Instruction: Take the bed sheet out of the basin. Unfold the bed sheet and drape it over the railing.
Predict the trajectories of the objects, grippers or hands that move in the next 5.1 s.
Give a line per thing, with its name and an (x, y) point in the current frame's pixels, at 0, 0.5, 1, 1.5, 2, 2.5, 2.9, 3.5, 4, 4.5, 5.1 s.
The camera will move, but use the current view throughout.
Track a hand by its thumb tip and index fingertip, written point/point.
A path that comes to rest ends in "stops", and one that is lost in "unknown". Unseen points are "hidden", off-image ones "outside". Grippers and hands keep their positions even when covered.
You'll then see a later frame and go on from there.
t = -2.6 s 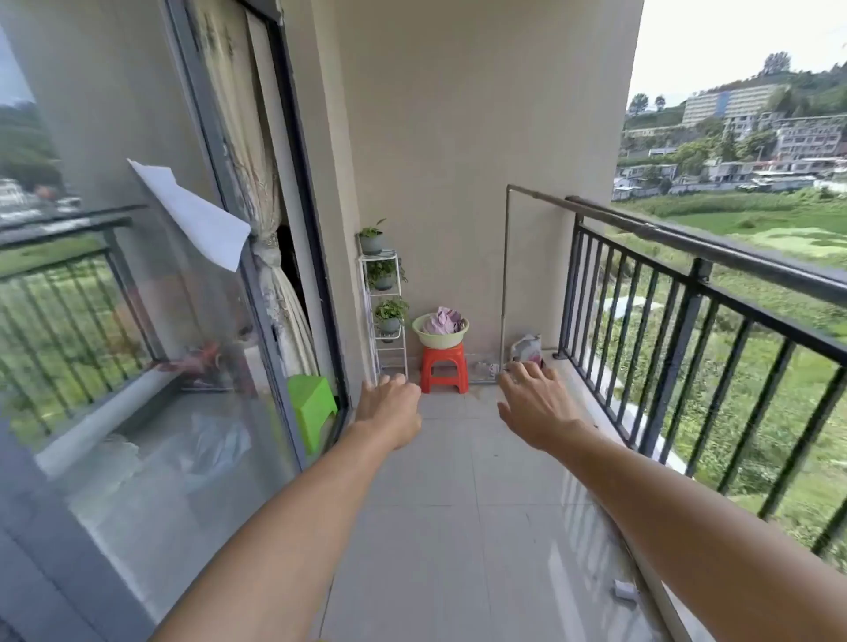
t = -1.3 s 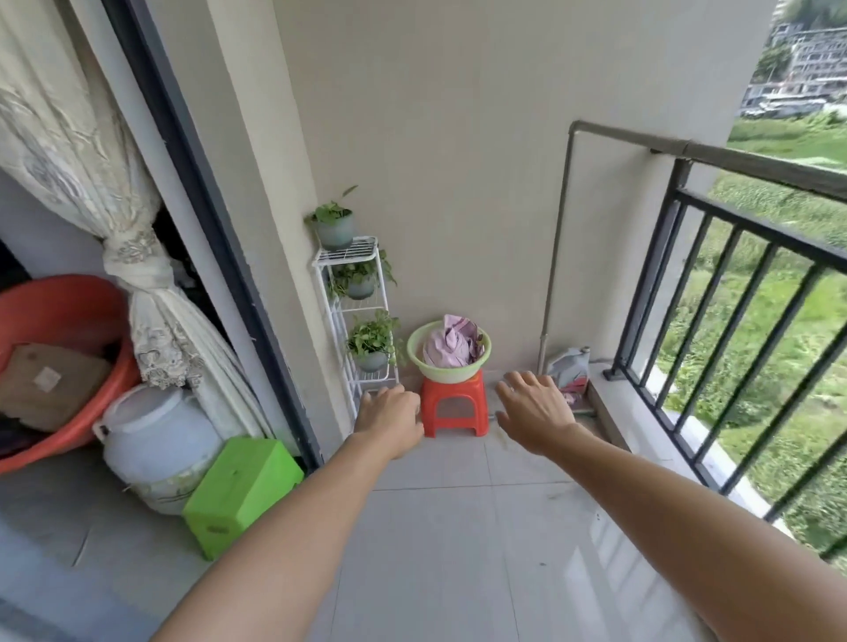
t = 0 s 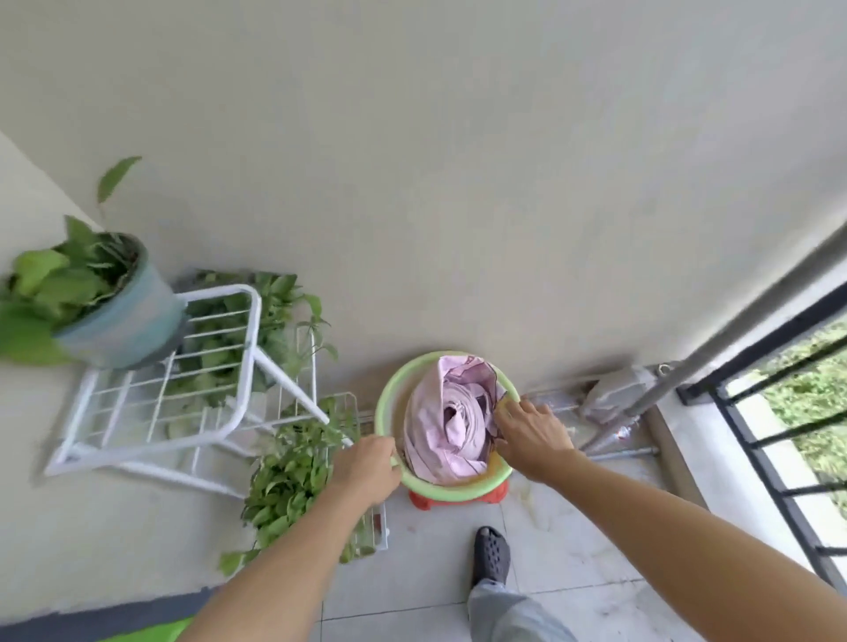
pink floral bed sheet: (451, 418) (451, 418) (455, 413) (445, 380) (475, 380) (473, 355) (782, 275) outside outside outside outside
left hand: (401, 460)/(395, 458) (424, 392)/(417, 406) (422, 397)/(419, 403) (383, 370)/(384, 376) (423, 319)/(394, 323) outside unknown
right hand: (499, 446)/(503, 424) (469, 402)/(475, 393) (461, 427)/(473, 402) (484, 401)/(488, 391) (542, 362)/(556, 372) (611, 355)/(607, 372) outside outside outside unknown

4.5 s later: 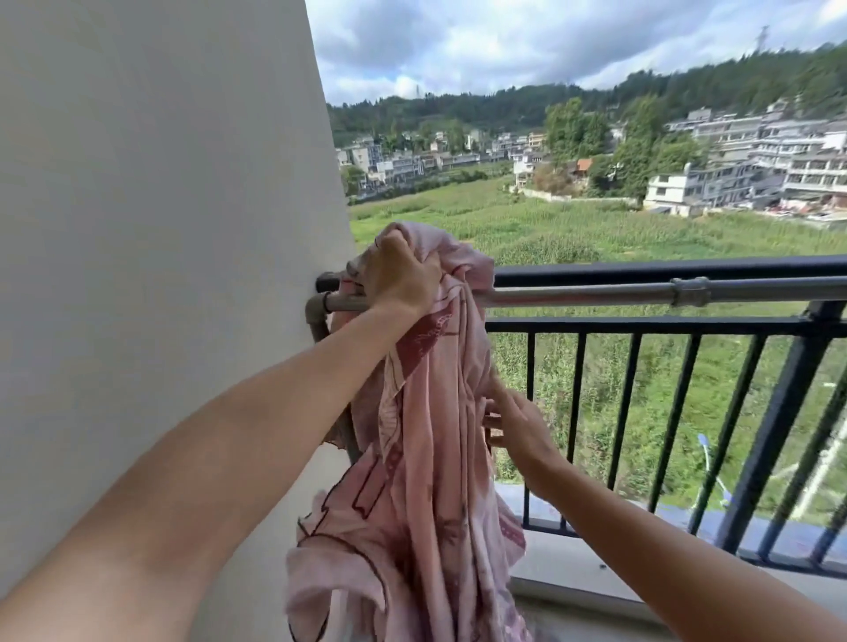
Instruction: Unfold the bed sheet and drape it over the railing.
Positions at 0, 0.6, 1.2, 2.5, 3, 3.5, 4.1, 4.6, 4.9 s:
pink floral bed sheet: (423, 463) (495, 403) (515, 442) (481, 460) (537, 436) (535, 431) (536, 432) (519, 457) (493, 463)
left hand: (435, 243)/(412, 241) (416, 187)/(422, 210) (449, 293)/(448, 294) (296, 290)/(313, 319) (369, 311)/(377, 332) (386, 277)/(391, 282) (384, 271)/(382, 269) (310, 274)/(314, 259) (337, 309)/(320, 297)
right hand: (484, 379)/(470, 397) (523, 173)/(531, 191) (538, 266)/(585, 299) (445, 273)/(456, 291) (522, 242)/(529, 261) (561, 237)/(568, 253) (526, 259)/(536, 272) (484, 280)/(487, 251) (508, 260)/(509, 271)

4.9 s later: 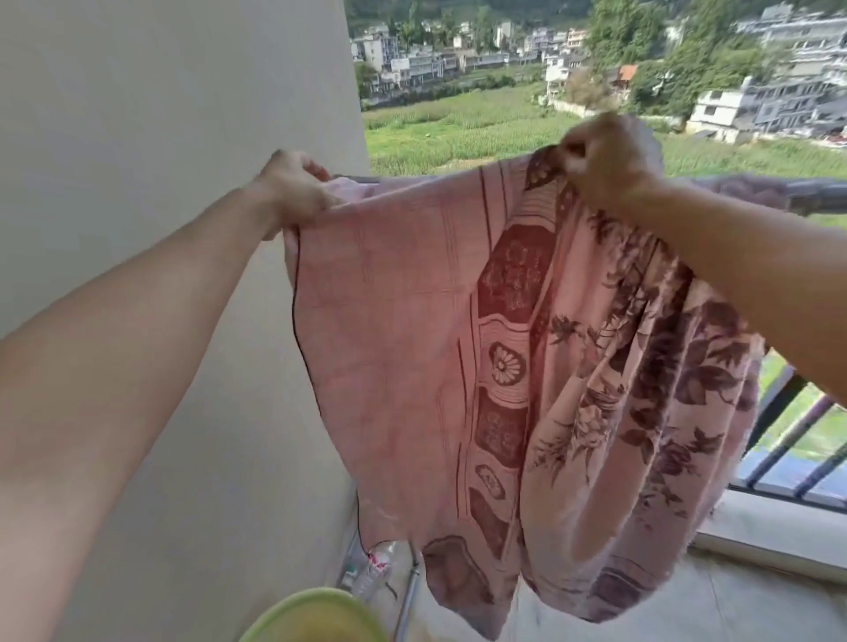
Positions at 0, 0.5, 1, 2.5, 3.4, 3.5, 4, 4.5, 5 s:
pink floral bed sheet: (516, 384) (524, 369) (517, 366) (534, 366) (571, 401) (574, 401) (554, 387) (663, 390) (694, 416)
left hand: (351, 202)/(330, 188) (341, 153)/(331, 158) (327, 157)/(305, 143) (404, 163)/(395, 199) (408, 171)/(394, 189) (408, 171)/(392, 188) (643, 183)/(632, 187) (700, 183)/(641, 190) (685, 188)/(623, 193)
right hand: (562, 148)/(560, 165) (597, 140)/(593, 144) (504, 158)/(517, 172) (737, 134)/(749, 163) (595, 182)/(600, 197) (598, 174)/(633, 207) outside outside outside

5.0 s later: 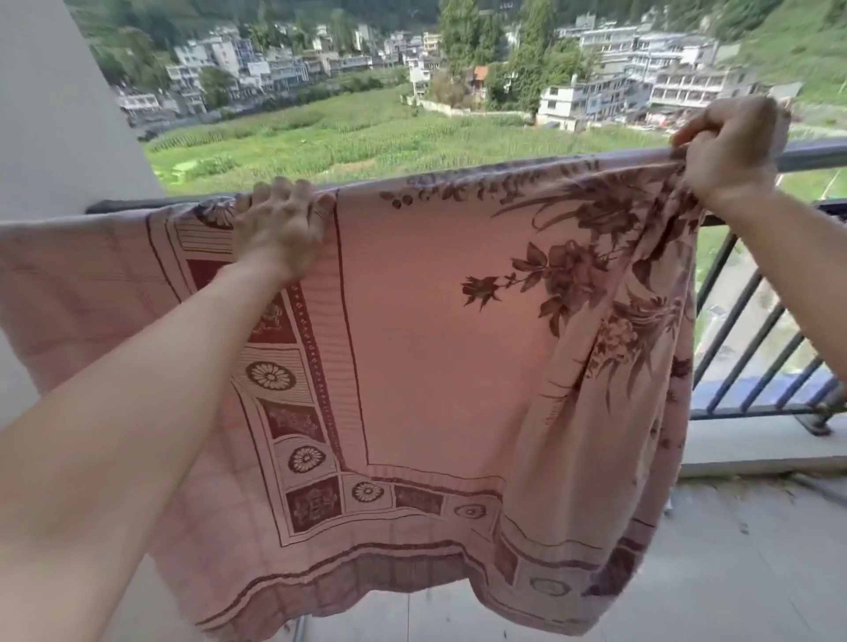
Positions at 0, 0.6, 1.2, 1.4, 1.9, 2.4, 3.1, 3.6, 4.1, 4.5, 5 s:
pink floral bed sheet: (390, 390) (421, 376) (534, 348) (529, 346) (546, 327) (444, 311) (384, 334) (480, 336) (545, 346) (562, 342) (631, 347)
left hand: (330, 194)/(305, 201) (518, 184)/(509, 165) (728, 215)/(680, 194) (698, 246)/(707, 182) (626, 102)/(639, 55) (403, 171)/(411, 167) (376, 158)/(373, 168) (390, 154)/(364, 177) (464, 149)/(454, 190) (456, 152)/(430, 174) (633, 127)/(584, 137)
right hand: (709, 138)/(673, 139) (703, 142)/(715, 159) outside outside (665, 160)/(666, 170) (471, 77)/(478, 85) (516, 181)/(506, 179) (756, 99)/(750, 103) (659, 159)/(644, 142) outside (771, 162)/(757, 150)

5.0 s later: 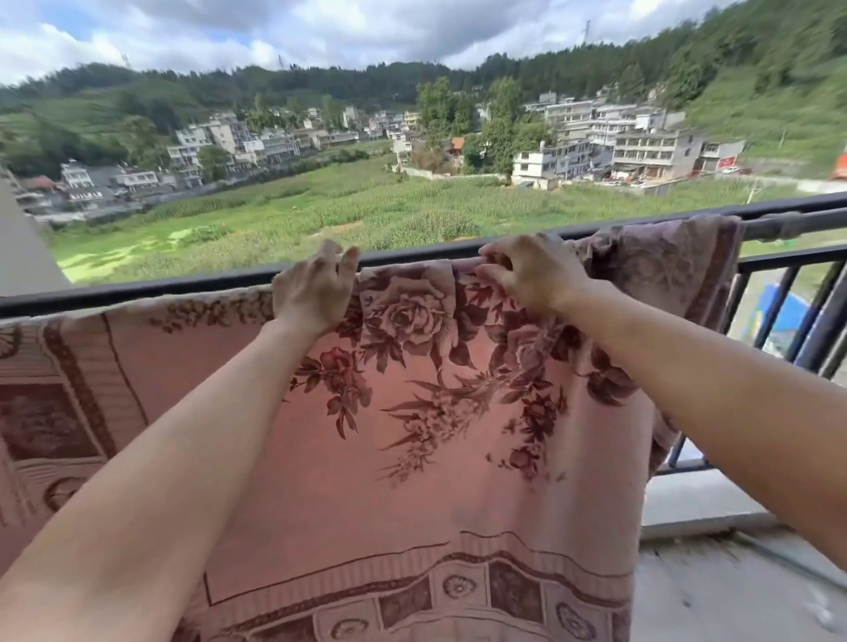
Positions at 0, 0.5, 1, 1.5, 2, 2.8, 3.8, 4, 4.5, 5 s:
pink floral bed sheet: (377, 443) (409, 446) (476, 426) (528, 391) (549, 375) (699, 355) (598, 382) (588, 392) (625, 392) (640, 381)
left hand: (354, 245)/(338, 248) (353, 248)/(330, 252) (544, 259)/(521, 253) (612, 224)/(589, 228) (604, 237)/(590, 223) (784, 264)/(778, 222) (606, 234)/(605, 229) (603, 230)/(583, 251) (600, 224)/(590, 254) (612, 218)/(578, 255)
right hand: (477, 269)/(478, 256) (639, 221)/(654, 213) (775, 214)/(773, 237) (730, 202)/(754, 191) (813, 170)/(806, 195) outside (632, 214)/(629, 223) (638, 228)/(627, 227) (712, 228)/(708, 228) (825, 194)/(822, 194)

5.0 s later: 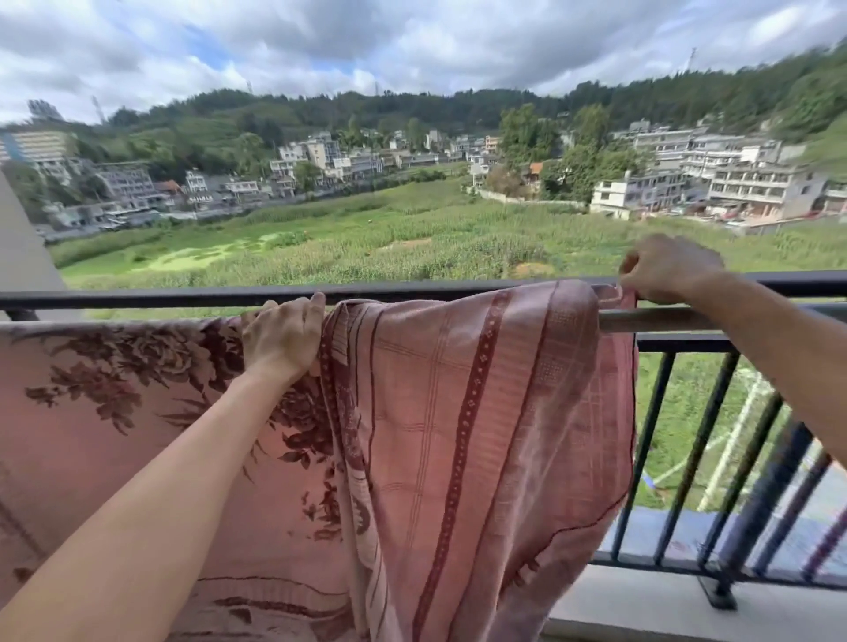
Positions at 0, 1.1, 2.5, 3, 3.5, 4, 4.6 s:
pink floral bed sheet: (318, 463) (348, 464) (362, 434) (413, 438) (436, 448) (486, 448) (489, 418)
left hand: (318, 289)/(315, 320) (307, 294)/(301, 320) (323, 291)/(319, 319) (324, 297)/(318, 324) (487, 303)/(471, 293) (508, 296)/(492, 287) (554, 285)/(540, 269)
right hand: (620, 282)/(626, 280) (464, 308)/(467, 309) (522, 293)/(528, 299) (655, 279)/(667, 296) (712, 266)/(712, 275) (668, 292)/(678, 277) (801, 259)/(817, 267)

